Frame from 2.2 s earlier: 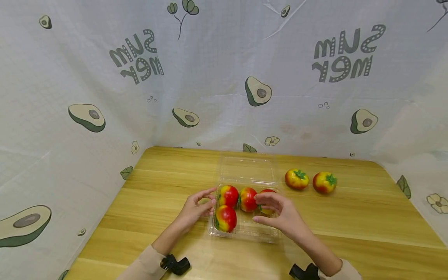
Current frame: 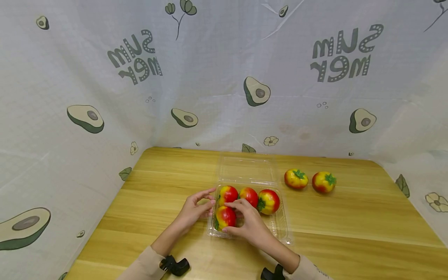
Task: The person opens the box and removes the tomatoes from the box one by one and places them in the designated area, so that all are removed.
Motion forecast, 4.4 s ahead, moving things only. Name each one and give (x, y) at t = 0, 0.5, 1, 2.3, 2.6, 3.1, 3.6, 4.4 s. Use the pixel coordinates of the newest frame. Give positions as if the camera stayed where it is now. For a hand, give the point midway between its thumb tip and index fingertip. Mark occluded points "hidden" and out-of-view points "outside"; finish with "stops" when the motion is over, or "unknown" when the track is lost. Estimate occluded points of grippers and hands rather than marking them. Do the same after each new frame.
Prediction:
red and yellow tomato: (225, 218) (225, 217) (226, 217) (237, 209) (245, 205) (258, 200) (267, 198) (278, 195)
right hand: (230, 219) (231, 218) (233, 218) (248, 208) (256, 204) (271, 200) (281, 197) (293, 194)

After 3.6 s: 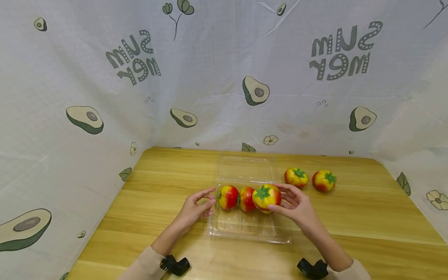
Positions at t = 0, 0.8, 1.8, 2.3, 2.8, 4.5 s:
red and yellow tomato: (267, 198) (278, 194) (299, 193) (310, 193) (321, 193) (352, 183)
right hand: (281, 196) (292, 194) (315, 194) (326, 193) (339, 194) (372, 186)

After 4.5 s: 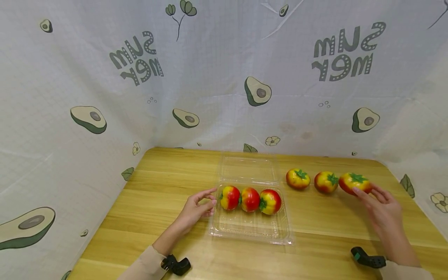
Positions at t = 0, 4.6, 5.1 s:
right hand: (374, 188) (392, 193) (378, 198)

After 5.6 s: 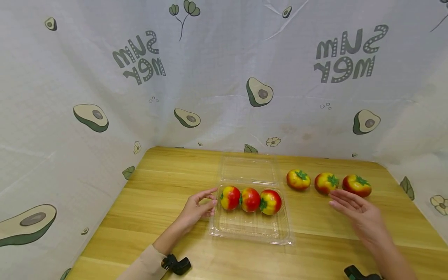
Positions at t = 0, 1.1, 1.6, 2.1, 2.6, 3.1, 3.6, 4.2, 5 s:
right hand: (345, 198) (305, 194) (293, 194) (284, 195) (278, 198) (278, 200) (278, 202) (278, 202) (280, 197)

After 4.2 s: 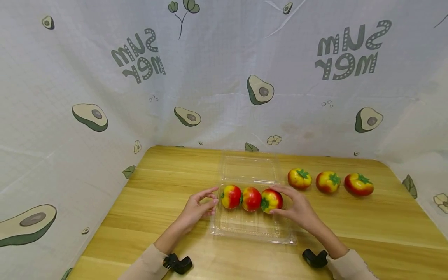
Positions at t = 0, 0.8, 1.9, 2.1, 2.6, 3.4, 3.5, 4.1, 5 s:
red and yellow tomato: (272, 201) (273, 197) (279, 192) (282, 191) (288, 191) (297, 190) (299, 191) (303, 194) (303, 198)
right hand: (279, 201) (282, 197) (293, 190) (296, 190) (303, 190) (313, 189) (314, 189) (318, 191) (318, 195)

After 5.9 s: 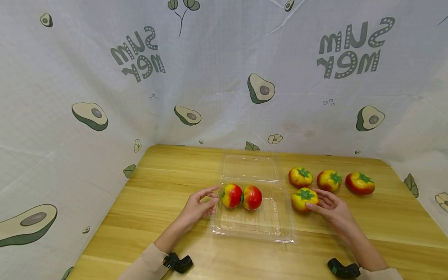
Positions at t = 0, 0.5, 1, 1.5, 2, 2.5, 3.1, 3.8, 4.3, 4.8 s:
right hand: (319, 196) (318, 199) (319, 201) (321, 202) (321, 201) (321, 200) (325, 199) (324, 192) (306, 195) (291, 198)

